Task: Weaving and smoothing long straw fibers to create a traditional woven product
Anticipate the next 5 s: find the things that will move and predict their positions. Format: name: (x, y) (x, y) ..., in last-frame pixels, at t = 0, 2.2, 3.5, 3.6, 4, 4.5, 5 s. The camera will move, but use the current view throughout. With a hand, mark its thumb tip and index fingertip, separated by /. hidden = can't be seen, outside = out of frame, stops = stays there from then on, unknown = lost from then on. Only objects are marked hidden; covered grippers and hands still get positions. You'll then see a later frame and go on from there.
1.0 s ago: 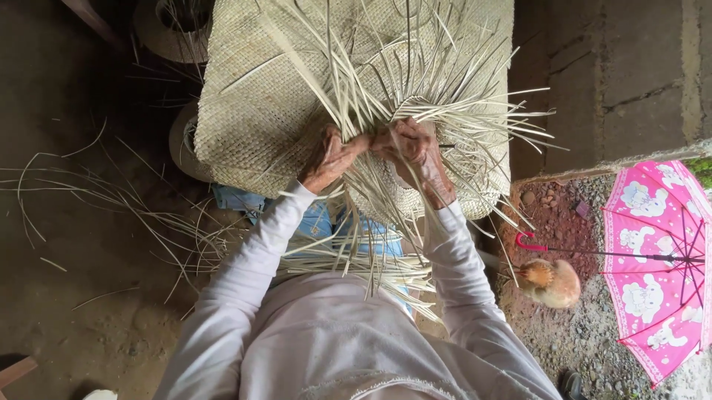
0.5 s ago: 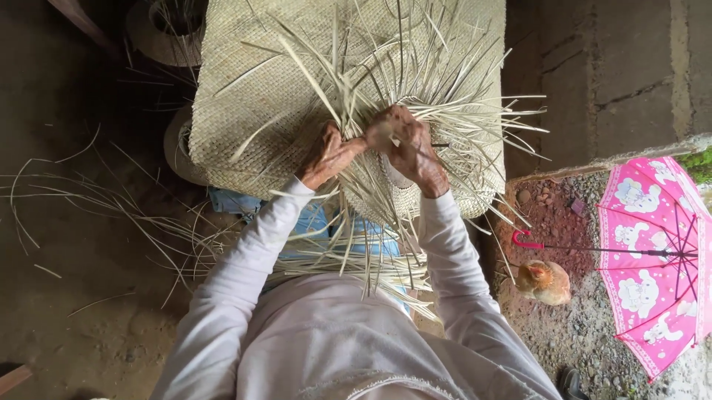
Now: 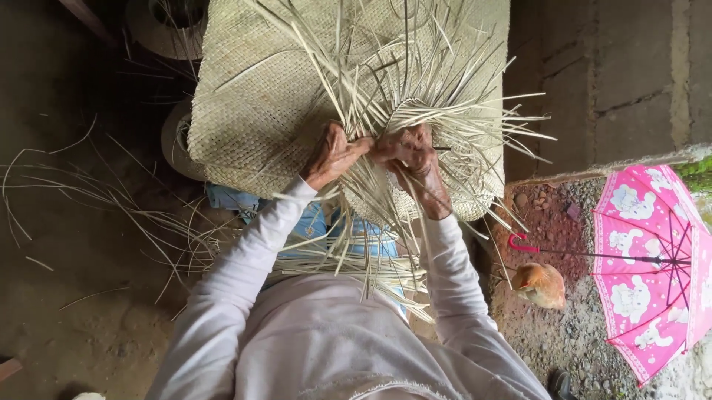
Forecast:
left hand: (350, 131)/(355, 132) (353, 134)/(355, 124) (356, 134)/(349, 117) (357, 133)/(350, 118) (366, 130)/(362, 128) (356, 129)/(365, 130) (363, 132)/(356, 128)
right hand: (384, 156)/(383, 152) (373, 123)/(379, 122) (377, 130)/(380, 128) (375, 124)/(377, 124) (386, 153)/(387, 154) (401, 133)/(409, 137) (379, 128)/(387, 128)

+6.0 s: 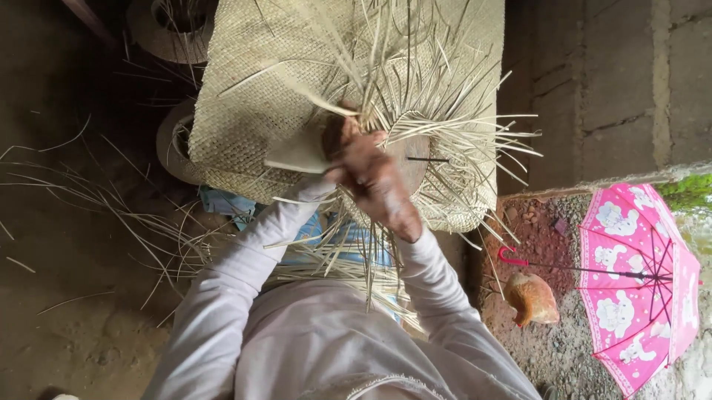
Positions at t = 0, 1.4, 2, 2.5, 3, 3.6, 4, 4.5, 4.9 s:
partly woven straw hat on a round mold: (403, 158) (405, 155) (415, 159) (408, 163) (407, 163) (407, 176) (407, 174) (410, 178) (411, 162)
left hand: (387, 146)/(345, 134) (343, 181)/(343, 191) (354, 183)/(355, 190) (344, 190)/(345, 196) (345, 189)/(347, 197) (345, 197)/(342, 193) (348, 191)/(330, 187) (348, 195)/(350, 204) (350, 180)/(348, 174)
right hand: (332, 171)/(326, 170) (414, 147)/(414, 160) (426, 144)/(419, 162) (378, 182)/(372, 158) (371, 178)/(372, 155) (340, 195)/(334, 195) (353, 195)/(355, 189) (353, 194)/(351, 188) (348, 187)/(343, 180)

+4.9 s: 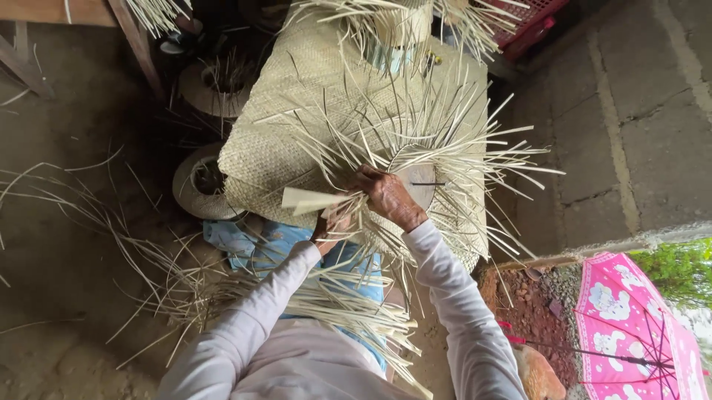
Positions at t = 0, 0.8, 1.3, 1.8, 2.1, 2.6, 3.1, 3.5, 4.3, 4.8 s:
left hand: (354, 207)/(353, 202) (357, 196)/(357, 197) (352, 205)/(347, 192) (351, 192)/(348, 194) (362, 196)/(350, 206) (360, 186)/(357, 193) (354, 193)/(366, 184) (366, 185)/(356, 187) (366, 191)/(358, 191) (366, 188)/(360, 191)
right hand: (356, 192)/(352, 186) (356, 188)/(358, 189) (355, 186)/(351, 186) (358, 188)/(364, 188) (364, 180)/(365, 172) (364, 192)/(365, 186) (396, 187)/(398, 162) (371, 177)/(377, 176) (358, 180)/(362, 172) (375, 182)/(376, 171)

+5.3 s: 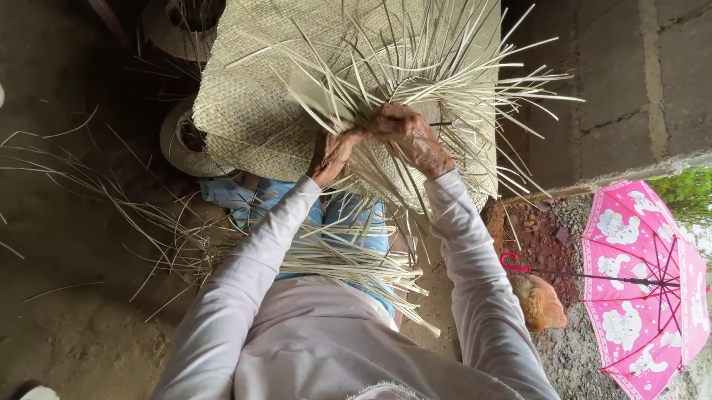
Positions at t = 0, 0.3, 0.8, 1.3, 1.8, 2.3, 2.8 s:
partly woven straw hat on a round mold: (416, 131) (414, 130) (411, 130) (411, 132) (406, 131) (405, 127) (397, 131)
left hand: (364, 125)/(353, 129) (367, 134)/(352, 129) (362, 139)/(342, 122) (369, 121)/(364, 109) (354, 126)/(356, 119) (348, 123)/(361, 120) (342, 108)/(375, 108)
right hand: (370, 120)/(376, 118) (372, 121)/(392, 119) (356, 120)/(380, 115) (391, 131)/(402, 130) (365, 109)/(376, 111) (379, 106)/(379, 111) (349, 113)/(370, 115)

